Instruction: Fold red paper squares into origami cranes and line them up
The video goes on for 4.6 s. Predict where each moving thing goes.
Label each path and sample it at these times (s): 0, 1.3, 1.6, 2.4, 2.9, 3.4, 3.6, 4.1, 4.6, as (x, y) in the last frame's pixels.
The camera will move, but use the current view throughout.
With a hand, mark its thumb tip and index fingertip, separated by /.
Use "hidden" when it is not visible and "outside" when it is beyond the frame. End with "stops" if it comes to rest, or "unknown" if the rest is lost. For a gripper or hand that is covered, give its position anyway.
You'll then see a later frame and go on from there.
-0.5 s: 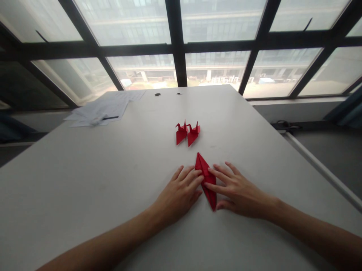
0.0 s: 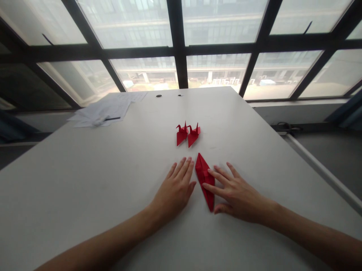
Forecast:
partly folded red origami crane: (205, 180) (209, 181) (210, 180) (210, 183) (210, 182) (213, 179) (213, 179) (215, 179) (226, 176)
left hand: (195, 183)/(196, 164) (205, 205)/(212, 182) (203, 196)/(207, 194) (204, 203)/(204, 202) (204, 201)/(210, 195) (205, 199)/(213, 194) (204, 199)/(214, 192) (206, 202)/(216, 190) (209, 214)/(213, 187)
right hand: (213, 209)/(203, 186) (214, 187)/(213, 189) (213, 180)/(212, 183) (212, 182)/(214, 183) (214, 179)/(215, 180) (221, 170)/(213, 169) (221, 171)/(213, 170) (224, 213)/(213, 180) (225, 203)/(224, 177)

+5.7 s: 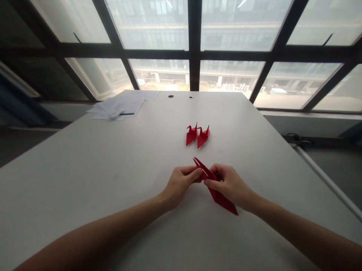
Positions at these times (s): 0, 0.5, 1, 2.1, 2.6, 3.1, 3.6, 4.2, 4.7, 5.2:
partly folded red origami crane: (217, 190) (211, 195) (210, 199) (209, 202) (207, 203) (207, 202) (206, 202) (207, 204) (206, 200) (205, 193)
left hand: (204, 169)/(209, 171) (204, 171)/(206, 176) (203, 171)/(204, 178) (200, 167)/(204, 174) (200, 168)/(202, 178) (198, 167)/(200, 175) (200, 167)/(202, 172) (199, 166)/(201, 173) (199, 165)/(202, 171) (204, 171)/(208, 177)
right hand: (204, 181)/(209, 180) (204, 174)/(204, 181) (202, 179)/(201, 187) (201, 181)/(208, 192) (201, 182)/(207, 193) (200, 181)/(202, 190) (200, 181)/(201, 190) (200, 184)/(208, 194) (199, 186)/(208, 195) (200, 187)/(211, 196)

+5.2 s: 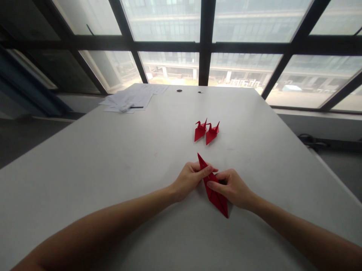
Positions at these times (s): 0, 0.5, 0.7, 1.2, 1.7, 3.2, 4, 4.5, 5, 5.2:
partly folded red origami crane: (214, 189) (217, 191) (214, 182) (218, 166) (212, 153) (229, 188) (230, 185) (219, 181) (218, 174) (219, 173)
left hand: (214, 168)/(218, 174) (202, 152)/(207, 148) (207, 158)/(205, 154) (204, 155)/(202, 147) (211, 159)/(212, 159) (223, 202)/(224, 201) (227, 204)/(227, 199) (216, 193)/(216, 191) (211, 190)/(214, 186) (208, 192)/(211, 184)
right hand: (209, 183)/(219, 193) (209, 186)/(218, 193) (211, 175)/(214, 188) (224, 166)/(221, 166) (227, 155)/(219, 152) (231, 192)/(223, 190) (230, 193)/(224, 183) (219, 186)/(216, 178) (217, 179)/(213, 173) (218, 176)/(215, 170)

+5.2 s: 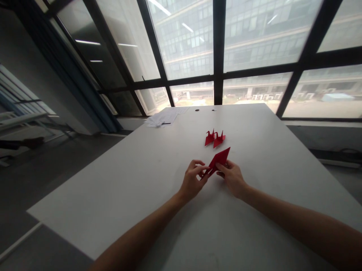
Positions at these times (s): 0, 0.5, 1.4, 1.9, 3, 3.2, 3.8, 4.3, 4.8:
partly folded red origami crane: (218, 162) (214, 167) (211, 171) (211, 170) (212, 172) (213, 170) (210, 170) (207, 165) (207, 167)
left hand: (209, 174)/(212, 168) (203, 169)/(199, 159) (209, 176)/(207, 176) (209, 174)/(209, 169) (212, 174)/(211, 173) (211, 172)/(208, 163) (207, 167)/(208, 170) (205, 165)/(206, 165) (210, 173)/(207, 169)
right hand: (216, 163)/(216, 161) (213, 168)/(212, 166) (211, 174)/(210, 171) (210, 175)/(209, 170) (211, 174)/(208, 170) (211, 172)/(209, 169) (212, 169)/(210, 169) (210, 170)/(208, 170) (209, 172)/(211, 169)

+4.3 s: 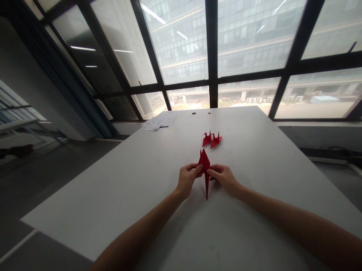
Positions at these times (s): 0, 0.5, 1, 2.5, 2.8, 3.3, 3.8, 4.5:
left hand: (203, 165)/(204, 166) (208, 173)/(205, 169) (202, 167)/(200, 164) (205, 167)/(202, 167) (206, 167)/(203, 168) (208, 172)/(205, 171) (206, 180)/(208, 177) (209, 177)/(209, 177)

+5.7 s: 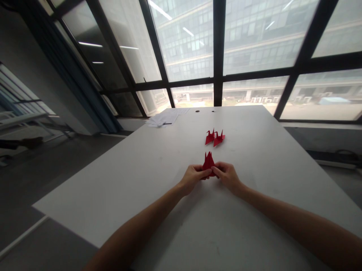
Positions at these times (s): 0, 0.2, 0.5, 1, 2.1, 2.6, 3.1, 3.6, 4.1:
left hand: (212, 170)/(213, 170) (213, 171)/(213, 172) (214, 176)/(214, 178) (212, 170)/(213, 172) (207, 164)/(208, 168) (208, 165)/(208, 168) (206, 163)/(206, 167) (209, 166)/(208, 168) (211, 168)/(211, 169)

